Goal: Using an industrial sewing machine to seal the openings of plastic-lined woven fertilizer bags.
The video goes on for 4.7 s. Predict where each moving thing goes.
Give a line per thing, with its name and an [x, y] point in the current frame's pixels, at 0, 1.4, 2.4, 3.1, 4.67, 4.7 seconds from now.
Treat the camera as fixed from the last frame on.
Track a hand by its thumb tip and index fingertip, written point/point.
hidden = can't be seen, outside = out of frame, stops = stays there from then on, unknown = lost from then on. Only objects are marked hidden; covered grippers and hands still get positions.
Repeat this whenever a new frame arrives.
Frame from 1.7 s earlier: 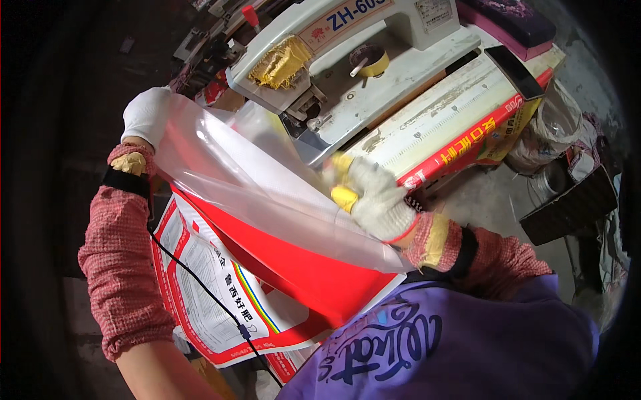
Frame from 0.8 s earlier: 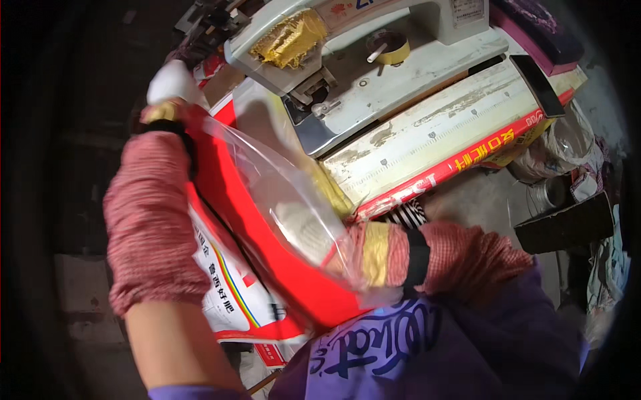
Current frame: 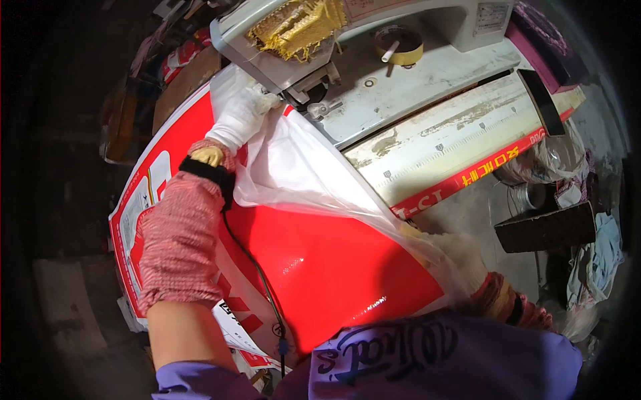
red and white woven fertilizer bag with plastic liner: [275, 265] [246, 204] [246, 222] [205, 166] [249, 211] [255, 212]
left hand: [269, 101]/[274, 98] [355, 146]/[280, 167] [367, 344]/[368, 339] [319, 298]/[310, 285] [312, 238]/[311, 223] [282, 204]/[266, 191]
right hand: [417, 257]/[408, 236] [317, 137]/[315, 134] [336, 160]/[345, 135] [314, 160]/[320, 148] [322, 170]/[330, 172] [335, 179]/[344, 180]

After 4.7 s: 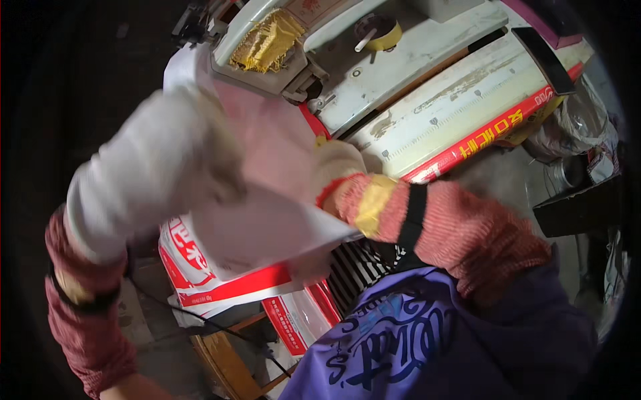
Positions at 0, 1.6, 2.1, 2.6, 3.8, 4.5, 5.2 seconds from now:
red and white woven fertilizer bag with plastic liner: [245, 205] [207, 274] [238, 356] [314, 342] [291, 347] stops
red and white woven fertilizer bag with plastic liner: [220, 288] [220, 288] [220, 288] [220, 288] [171, 291] [141, 296] [136, 263]
left hand: [230, 193]/[219, 187] [225, 326]/[232, 317] outside/[287, 398] [381, 367]/[385, 367] [258, 223]/[263, 218] [206, 255]/[207, 258] [225, 230]/[218, 217]
right hand: [331, 170]/[340, 171] [282, 267]/[276, 271] [243, 269]/[241, 270] [331, 257]/[330, 258] [266, 210]/[271, 208] [277, 274]/[282, 266] [223, 187]/[224, 190]

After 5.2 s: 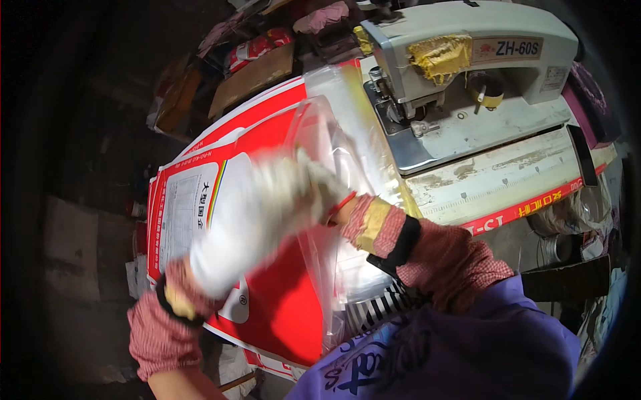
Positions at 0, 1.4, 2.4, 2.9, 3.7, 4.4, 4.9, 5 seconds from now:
red and white woven fertilizer bag with plastic liner: [250, 235] [264, 232] [315, 259] [319, 254] [282, 188] [258, 201] [272, 172] [270, 175]
left hand: [303, 218]/[306, 199] outside/[237, 7] [359, 109]/[360, 107] [369, 126]/[369, 124] [341, 88]/[338, 81] [437, 221]/[383, 204] [432, 343]/[431, 339] [432, 342]/[431, 337]
right hand: [287, 165]/[281, 169] [417, 235]/[424, 187] [469, 277]/[463, 261] [475, 280]/[474, 272] [400, 148]/[400, 146] [401, 152]/[397, 153] [435, 257]/[435, 253] [430, 250]/[425, 244]

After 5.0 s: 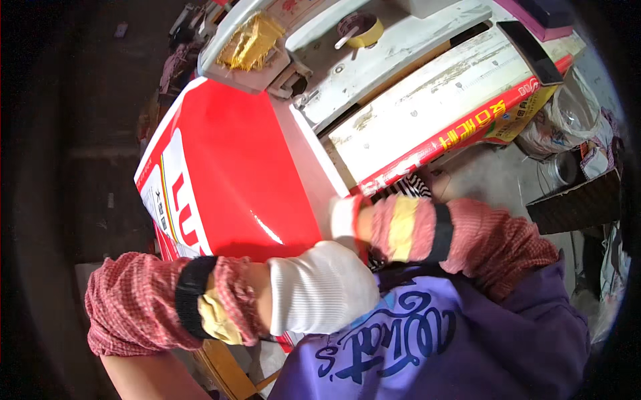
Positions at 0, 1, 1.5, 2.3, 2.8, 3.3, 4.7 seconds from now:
red and white woven fertilizer bag with plastic liner: [225, 180] [211, 172] [194, 168] [184, 147] [189, 165] [210, 195] [223, 217]
left hand: [338, 303]/[339, 298] [245, 223]/[243, 219] [271, 256]/[273, 244] [213, 243]/[217, 230] [292, 204]/[295, 180] [316, 305]/[323, 294] [335, 284]/[335, 276]
right hand: [333, 211]/[329, 206] [307, 132]/[315, 114] [309, 121]/[316, 122] [302, 141]/[306, 137] [303, 151]/[305, 146] [306, 135]/[309, 129] [318, 179]/[329, 148]

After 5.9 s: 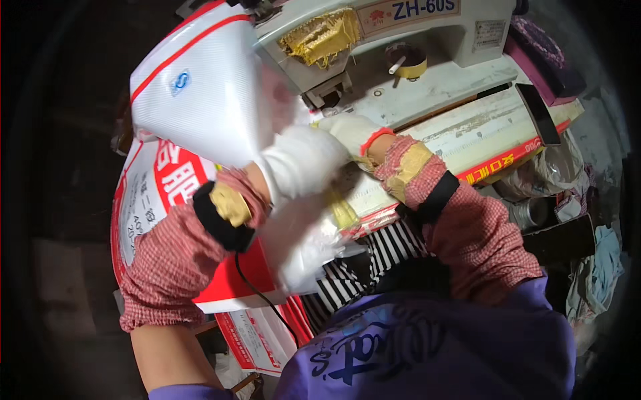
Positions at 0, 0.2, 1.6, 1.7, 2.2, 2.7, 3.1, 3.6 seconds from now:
red and white woven fertilizer bag with plastic liner: [195, 150] [183, 147] [192, 332] [198, 342] [258, 351] [266, 341] [257, 341] [225, 345]
left hand: [327, 170]/[325, 163] [281, 123]/[280, 122] [223, 384]/[226, 373] [243, 395]/[245, 385] [305, 394]/[311, 387] [320, 386]/[326, 387] [294, 377]/[285, 380] [272, 236]/[258, 227]
right hand: [318, 133]/[320, 138] [303, 150]/[296, 142] [262, 207]/[248, 217] [232, 236]/[227, 240] [268, 294]/[259, 288] [285, 275]/[286, 275] [278, 344]/[280, 339] [303, 179]/[301, 181]

